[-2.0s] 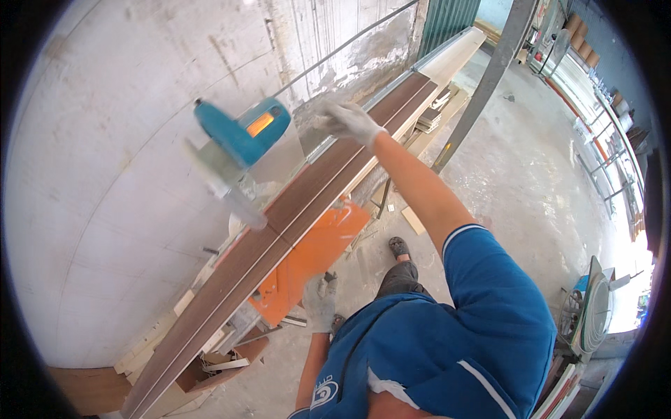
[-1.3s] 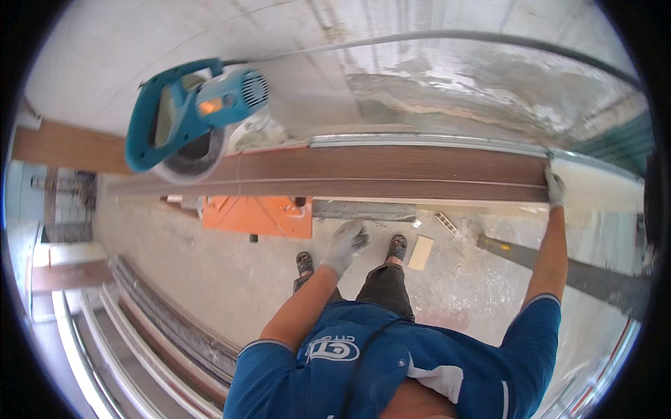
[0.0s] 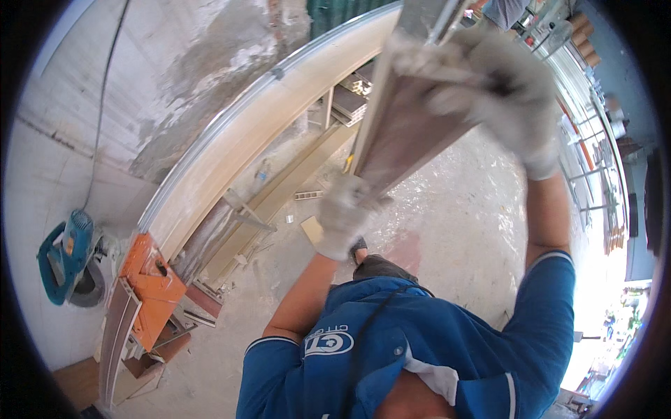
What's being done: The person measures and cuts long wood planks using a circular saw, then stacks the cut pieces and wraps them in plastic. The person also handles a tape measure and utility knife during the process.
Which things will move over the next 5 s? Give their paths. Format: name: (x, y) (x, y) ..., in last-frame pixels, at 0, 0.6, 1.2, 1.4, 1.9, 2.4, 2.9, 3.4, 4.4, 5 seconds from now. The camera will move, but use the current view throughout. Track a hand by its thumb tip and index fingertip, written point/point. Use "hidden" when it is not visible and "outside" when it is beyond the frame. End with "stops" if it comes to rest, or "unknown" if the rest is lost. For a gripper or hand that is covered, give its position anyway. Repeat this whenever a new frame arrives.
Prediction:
brown hollow plank: (404, 126) (412, 132) (388, 153) stops
brown hollow plank: (117, 330) (117, 330) (117, 330) (117, 330) (117, 330) (115, 333) (118, 331) (125, 329) (172, 225) (199, 193)
left hand: (382, 202)/(359, 186) (421, 140)/(402, 121) (399, 150)/(386, 151) (399, 147)/(388, 149) (320, 236)/(309, 228) (257, 391)/(260, 392) (207, 366)/(209, 364) (168, 348)/(171, 344) (193, 262)/(174, 251) (187, 255)/(177, 252)
right hand: (453, 100)/(467, 74) (441, 113)/(450, 90) (446, 153)/(448, 149) (442, 163)/(444, 159) (334, 190)/(332, 185) (143, 299)/(149, 298) (137, 292)/(142, 292) (139, 283)/(145, 284) (253, 123)/(261, 126) (291, 90)/(297, 95)

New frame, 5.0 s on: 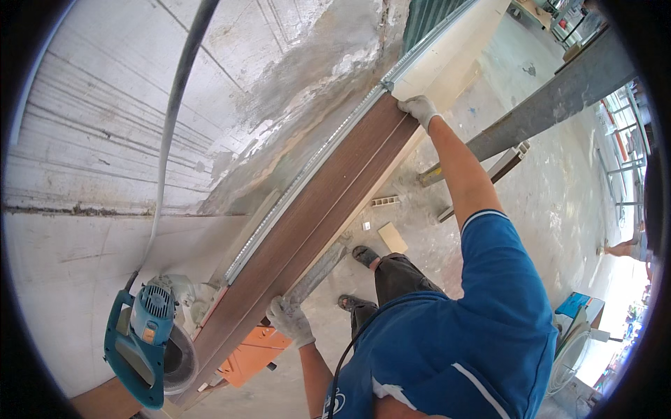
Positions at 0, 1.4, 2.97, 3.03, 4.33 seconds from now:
brown hollow plank: (299, 230) (225, 330) (200, 373) (201, 373) (219, 374)
left hand: (293, 300)/(280, 298) (219, 359)/(222, 355) (223, 361)/(209, 353) (224, 362)/(210, 354) (240, 388)/(226, 383)
right hand: (397, 103)/(401, 108) (346, 199)/(346, 193) (97, 320)/(115, 326) (99, 321)/(117, 327) (98, 351)/(112, 314)

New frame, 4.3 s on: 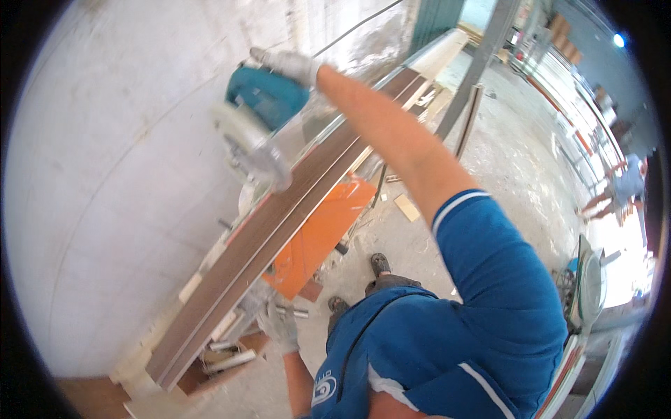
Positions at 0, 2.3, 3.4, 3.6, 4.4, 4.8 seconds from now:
brown hollow plank: (341, 147) (528, 98) (473, 132) (469, 131) stops
left hand: (291, 307)/(273, 297) (509, 126)/(499, 109) (478, 122)/(467, 116) (477, 135)/(465, 132) (429, 318)/(425, 323) (384, 344)/(382, 345)
right hand: (251, 51)/(255, 72) (555, 61)/(549, 55) (485, 105)/(482, 99) (482, 100)/(478, 95) (378, 206)/(372, 207) (283, 205)/(283, 211)

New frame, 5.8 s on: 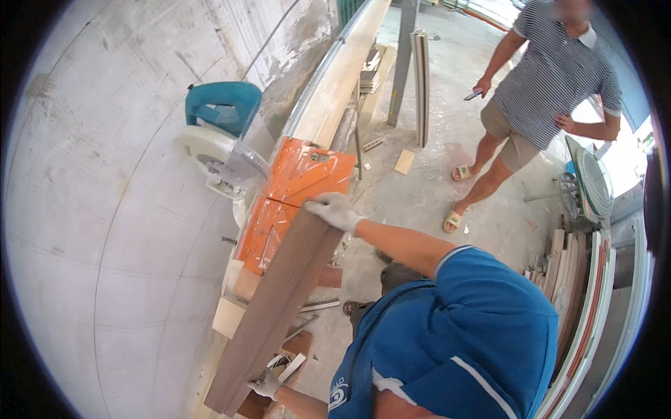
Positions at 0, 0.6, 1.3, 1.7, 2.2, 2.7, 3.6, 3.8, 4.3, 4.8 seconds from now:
brown hollow plank: (417, 89) (417, 89) (417, 89) (417, 89) (417, 89) (406, 75) (450, 95) (450, 95) (441, 87) (435, 93)
brown hollow plank: (425, 90) (425, 90) (425, 90) (425, 90) (425, 90) (414, 77) (456, 92) (457, 90) (448, 87) (441, 94)
brown hollow plank: (275, 309) (436, 213) (480, 91) (470, 68) (454, 61) (449, 59) (467, 57) (466, 60) (471, 59) (463, 73)
left hand: (244, 383)/(245, 373) (373, 305)/(376, 294) (375, 219)/(378, 225) (379, 159)/(380, 166) (421, 49)/(414, 49) (421, 45)/(417, 42) (468, 58)/(462, 53) (468, 58)/(460, 50) (464, 62)/(455, 61) (466, 62)/(458, 74)
right hand: (308, 205)/(316, 207) (502, 129)/(490, 127) (475, 90)/(476, 85) (473, 71)/(471, 66) (451, 59)/(450, 59) (451, 54)/(451, 54) (473, 54)/(464, 45) (468, 56)/(456, 49) (459, 60)/(448, 57) (458, 58)/(448, 60)

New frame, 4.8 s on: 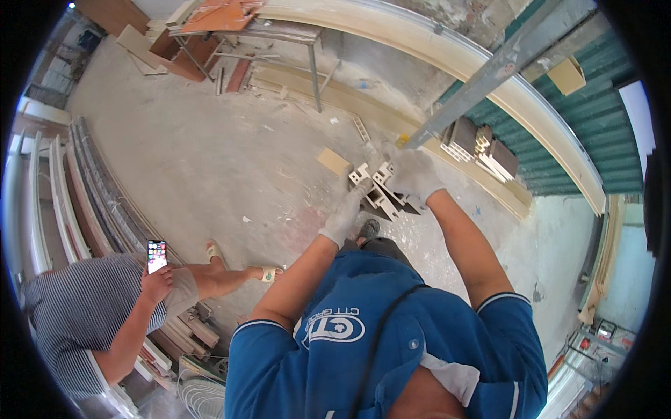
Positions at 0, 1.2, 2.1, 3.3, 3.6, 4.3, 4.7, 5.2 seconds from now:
brown hollow plank: (392, 189) (383, 166) (398, 169) (407, 170) (409, 167) (409, 171) (411, 173) (405, 167)
brown hollow plank: (386, 193) (377, 178) (391, 182) (401, 180) (403, 179) (403, 181) (405, 183) (402, 178)
brown hollow plank: (369, 194) (361, 221) (374, 284) (390, 259) (392, 265) (391, 268) (388, 270) (407, 299)
left hand: (368, 179)/(353, 166) (357, 209)/(317, 192) (365, 293)/(341, 292) (387, 262)/(366, 257) (389, 274)/(371, 275) (401, 278)/(370, 273) (399, 287)/(385, 291) (425, 322)/(412, 326)
right hand: (396, 181)/(392, 155) (386, 156)/(383, 149) (416, 166)/(406, 161) (431, 157)/(415, 149) (435, 157)/(418, 149) (431, 162)/(418, 160) (437, 162)/(421, 159) (433, 157)/(417, 156)

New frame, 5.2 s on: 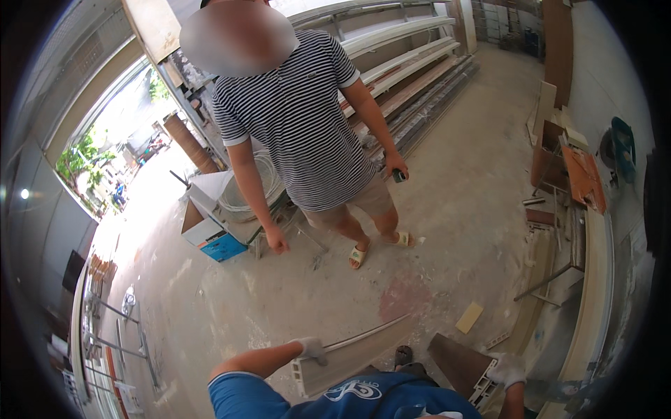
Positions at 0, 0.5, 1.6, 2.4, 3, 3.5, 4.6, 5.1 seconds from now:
brown hollow plank: (469, 369) (443, 362) (190, 315) (143, 276) (131, 248) (128, 239) (109, 248) (100, 275)
brown hollow plank: (459, 367) (433, 363) (191, 320) (144, 279) (131, 250) (128, 241) (109, 248) (100, 274)
brown hollow plank: (351, 356) (295, 382) (190, 399) (131, 334) (116, 293) (113, 274) (108, 270) (109, 277)
left hand: (323, 367)/(319, 357) (284, 404)/(284, 407) (190, 407)/(198, 411) (128, 338)/(132, 344) (114, 296)/(116, 300) (111, 276)/(113, 280) (108, 266)/(110, 269) (108, 269)/(110, 271)
right hand: (490, 371)/(489, 360) (460, 366)/(455, 356) (188, 295)/(191, 298) (139, 262)/(142, 261) (128, 241)/(130, 242) (126, 229)/(127, 230) (106, 241)/(107, 244) (94, 270)/(95, 273)

